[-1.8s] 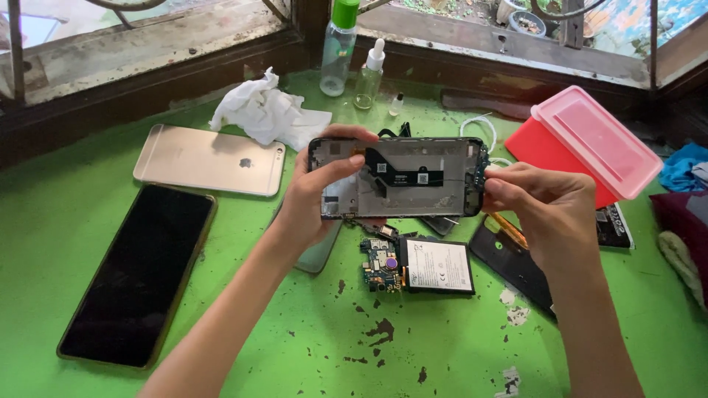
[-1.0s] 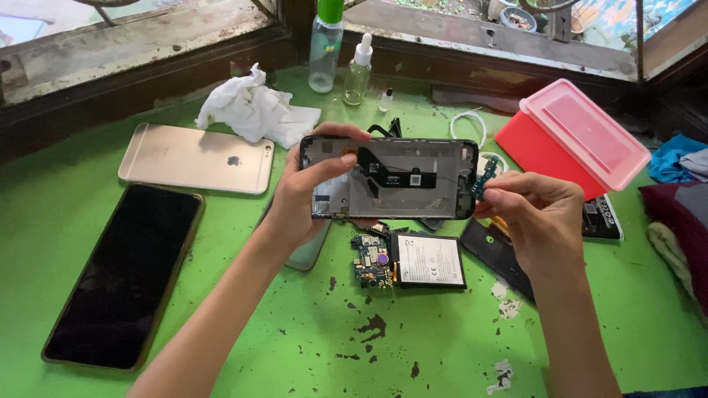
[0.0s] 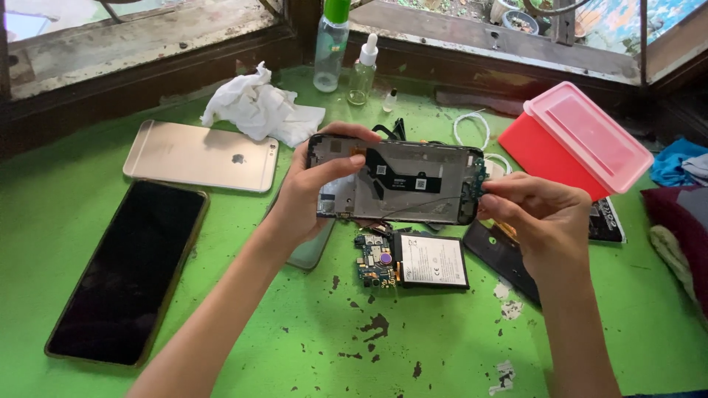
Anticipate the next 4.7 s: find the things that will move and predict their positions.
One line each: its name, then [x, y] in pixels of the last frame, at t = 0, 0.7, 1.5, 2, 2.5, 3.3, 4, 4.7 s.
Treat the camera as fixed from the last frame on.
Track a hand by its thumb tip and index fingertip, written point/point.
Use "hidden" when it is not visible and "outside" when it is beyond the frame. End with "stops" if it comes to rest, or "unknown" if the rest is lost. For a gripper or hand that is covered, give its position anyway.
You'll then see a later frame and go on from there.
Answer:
opened phone frame: [395, 180] [397, 181] [396, 179] [397, 180] [402, 189] [401, 186] [405, 196] [406, 197]
left hand: [360, 163]/[375, 141] [363, 165]/[376, 143] [360, 163]/[374, 142] [361, 162]/[375, 142] [369, 170]/[384, 153] [369, 168]/[388, 141] [378, 178]/[395, 155] [388, 185]/[392, 164]
right hand: [485, 204]/[487, 185] [487, 196]/[490, 185] [480, 200]/[486, 185] [485, 207]/[490, 184] [508, 196]/[514, 188] [498, 184]/[498, 187] stops

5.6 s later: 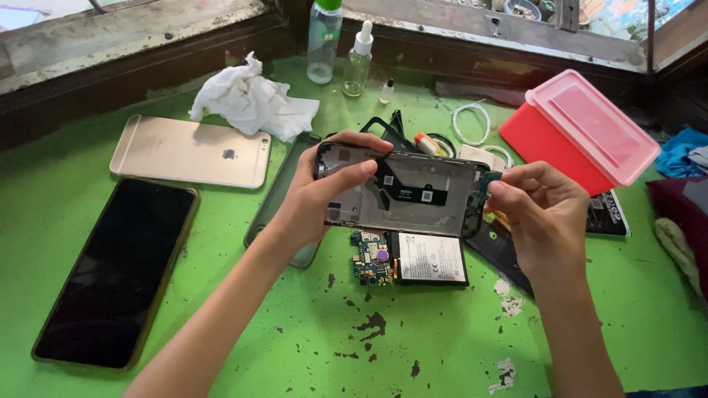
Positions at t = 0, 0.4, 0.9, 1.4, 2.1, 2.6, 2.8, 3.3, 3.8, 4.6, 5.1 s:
right hand: [492, 186]/[500, 181] [496, 188]/[506, 161] [494, 194]/[510, 177] [494, 191]/[510, 181] [491, 192]/[505, 179] [493, 194]/[509, 179] [491, 195]/[508, 178] [490, 191]/[505, 177] [484, 189]/[497, 176] [493, 185]/[510, 172] [485, 194]/[500, 174]

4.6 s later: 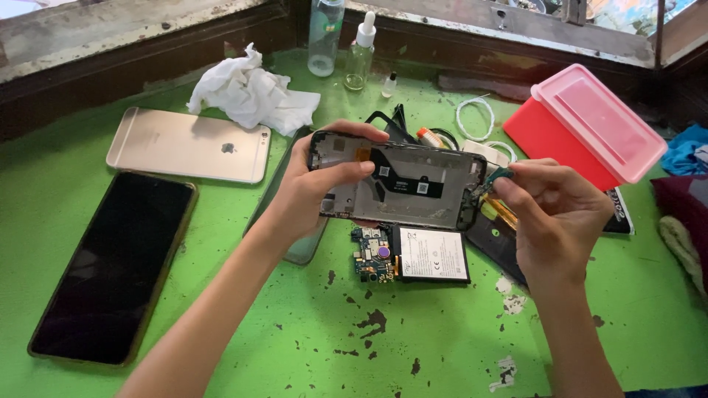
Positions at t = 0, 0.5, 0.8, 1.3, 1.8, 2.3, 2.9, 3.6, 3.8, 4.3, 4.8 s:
opened phone frame: [396, 181] [396, 184] [398, 186] [399, 186] [400, 186] [399, 186] [400, 190] [403, 194] [405, 196] [405, 198] [404, 192]
small blue-green circuit board: [497, 178] [489, 182] [491, 182] [487, 182] [496, 184] [495, 189] [493, 198] [501, 209] [506, 213] [503, 217] [499, 209]
left hand: [370, 168]/[381, 144] [371, 170]/[382, 146] [372, 170]/[383, 146] [374, 173]/[382, 147] [372, 169]/[382, 148] [370, 169]/[382, 146] [371, 176]/[383, 151] [371, 197]/[388, 155] [375, 200]/[390, 157] [377, 203]/[388, 164] [375, 200]/[390, 152]
right hand: [498, 181]/[515, 169] [489, 191]/[505, 170] [491, 191]/[505, 171] [488, 187]/[499, 169] [497, 190]/[510, 175] [495, 196]/[511, 174] [496, 203]/[506, 183] [507, 216]/[521, 193] [510, 221]/[526, 199] [508, 223]/[525, 202] [505, 215]/[521, 192]

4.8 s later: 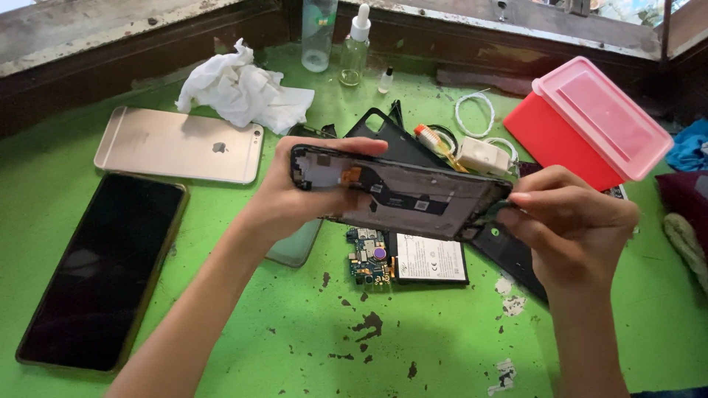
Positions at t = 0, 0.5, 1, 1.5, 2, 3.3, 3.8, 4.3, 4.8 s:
small blue-green circuit board: [498, 210] [487, 187] [484, 184] [490, 182] [487, 183] stops
left hand: [369, 202]/[384, 153] [368, 194]/[385, 137] [372, 192]/[384, 136] [376, 191]/[387, 138] [377, 193]/[389, 143] stops
right hand: [504, 217]/[521, 193] [487, 194]/[503, 173] [484, 192]/[497, 171] [487, 189]/[503, 171] [485, 187]/[500, 173] [489, 190]/[500, 176] [481, 198]/[499, 168] stops

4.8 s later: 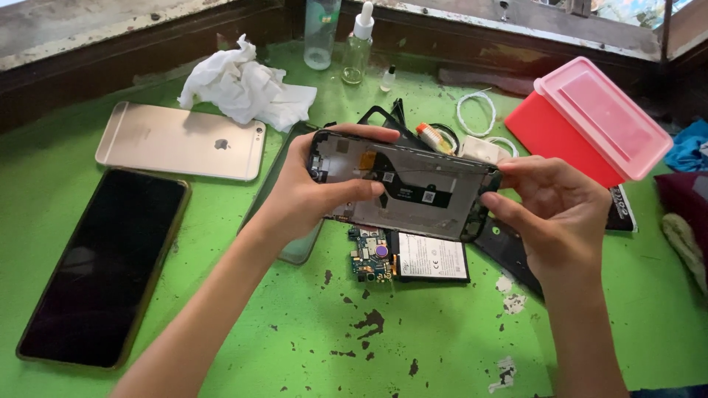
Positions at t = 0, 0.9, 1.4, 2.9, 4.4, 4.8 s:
small blue-green circuit board: [491, 186] [495, 187] [496, 192] [486, 185] [485, 182] [475, 185]
right hand: [487, 200]/[505, 169] [498, 193]/[510, 171] [497, 193]/[506, 176] [486, 187]/[500, 169] [484, 183]/[497, 166] [463, 204]/[487, 169]

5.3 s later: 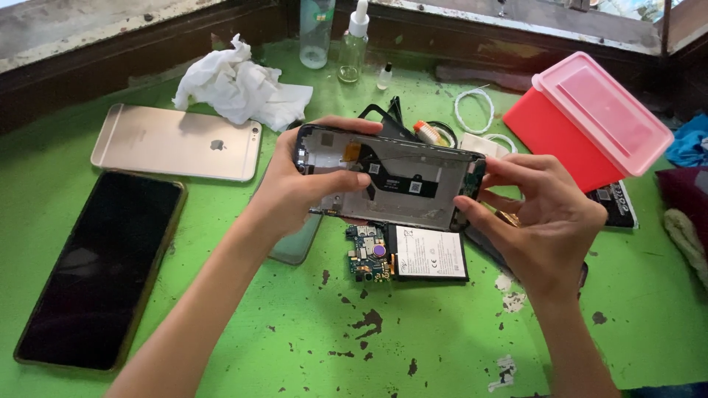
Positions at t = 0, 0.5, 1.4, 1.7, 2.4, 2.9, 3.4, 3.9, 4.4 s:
small blue-green circuit board: [473, 179] [474, 178] [481, 178] [486, 170] [489, 178] stops
right hand: [463, 201]/[490, 162] [460, 202]/[491, 160] [466, 203]/[496, 159] [471, 194]/[502, 154] [496, 174]/[507, 167] [497, 177]/[508, 170] [501, 180]/[509, 172] [502, 179]/[510, 172] [495, 181]/[506, 172]

